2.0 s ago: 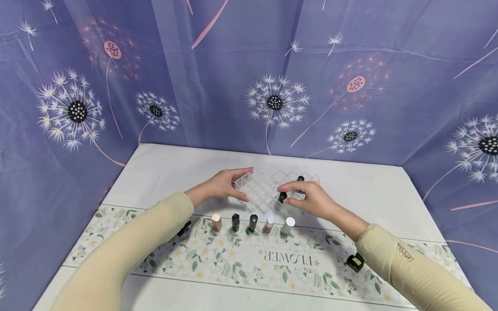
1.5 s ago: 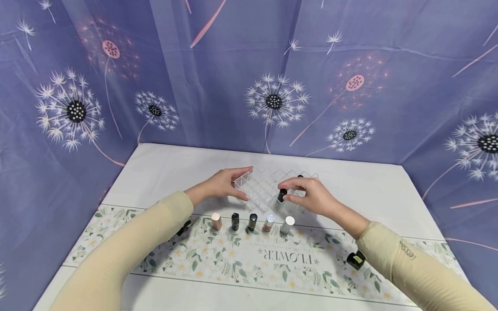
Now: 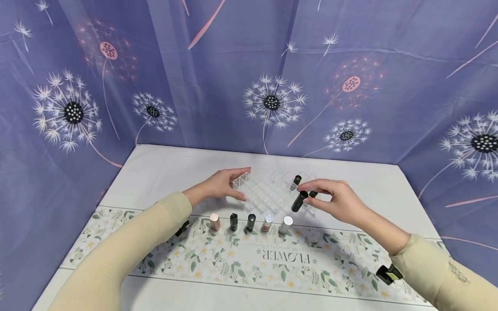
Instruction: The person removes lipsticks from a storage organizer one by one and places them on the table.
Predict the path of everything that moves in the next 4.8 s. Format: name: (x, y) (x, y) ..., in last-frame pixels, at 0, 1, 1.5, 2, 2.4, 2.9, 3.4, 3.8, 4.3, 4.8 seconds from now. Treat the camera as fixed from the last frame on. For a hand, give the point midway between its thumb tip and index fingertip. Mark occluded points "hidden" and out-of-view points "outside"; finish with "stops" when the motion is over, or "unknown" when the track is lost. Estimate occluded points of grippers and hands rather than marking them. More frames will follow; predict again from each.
black lipstick: (300, 201) (302, 223) stops
right hand: (305, 195) (307, 217) (305, 220) unknown

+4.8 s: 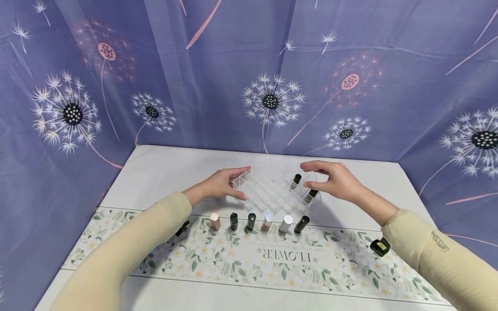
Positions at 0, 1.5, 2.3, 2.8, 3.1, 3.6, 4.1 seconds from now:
black lipstick with gold band: (295, 181) (295, 181) (295, 181) (295, 181) (295, 179) (300, 176) (306, 179)

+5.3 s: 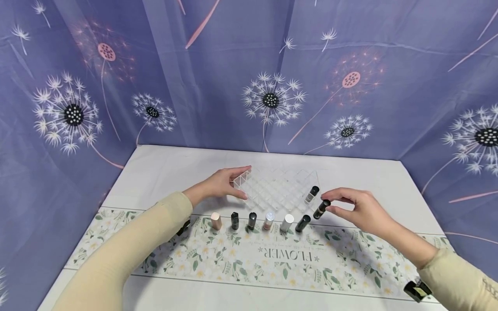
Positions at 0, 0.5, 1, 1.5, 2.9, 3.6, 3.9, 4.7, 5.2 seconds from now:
black lipstick with gold band: (321, 209) (319, 221) (319, 225) stops
right hand: (328, 204) (326, 216) (326, 221) (327, 222) (331, 195) (326, 181) (322, 181) (317, 183) (316, 186)

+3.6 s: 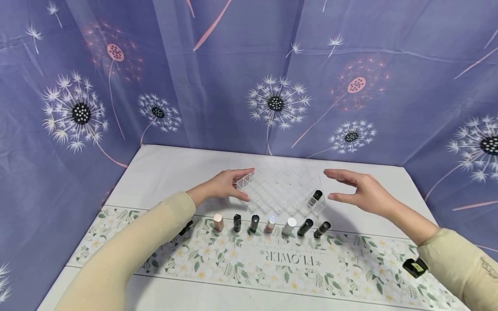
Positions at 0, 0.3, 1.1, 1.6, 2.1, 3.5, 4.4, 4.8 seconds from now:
black lipstick: (315, 199) (315, 199) (315, 199) (315, 199) (315, 199) (320, 191) (334, 192) (339, 200)
right hand: (330, 185) (326, 185) (321, 187) (319, 190) (319, 193) (326, 185) (339, 187) (345, 194)

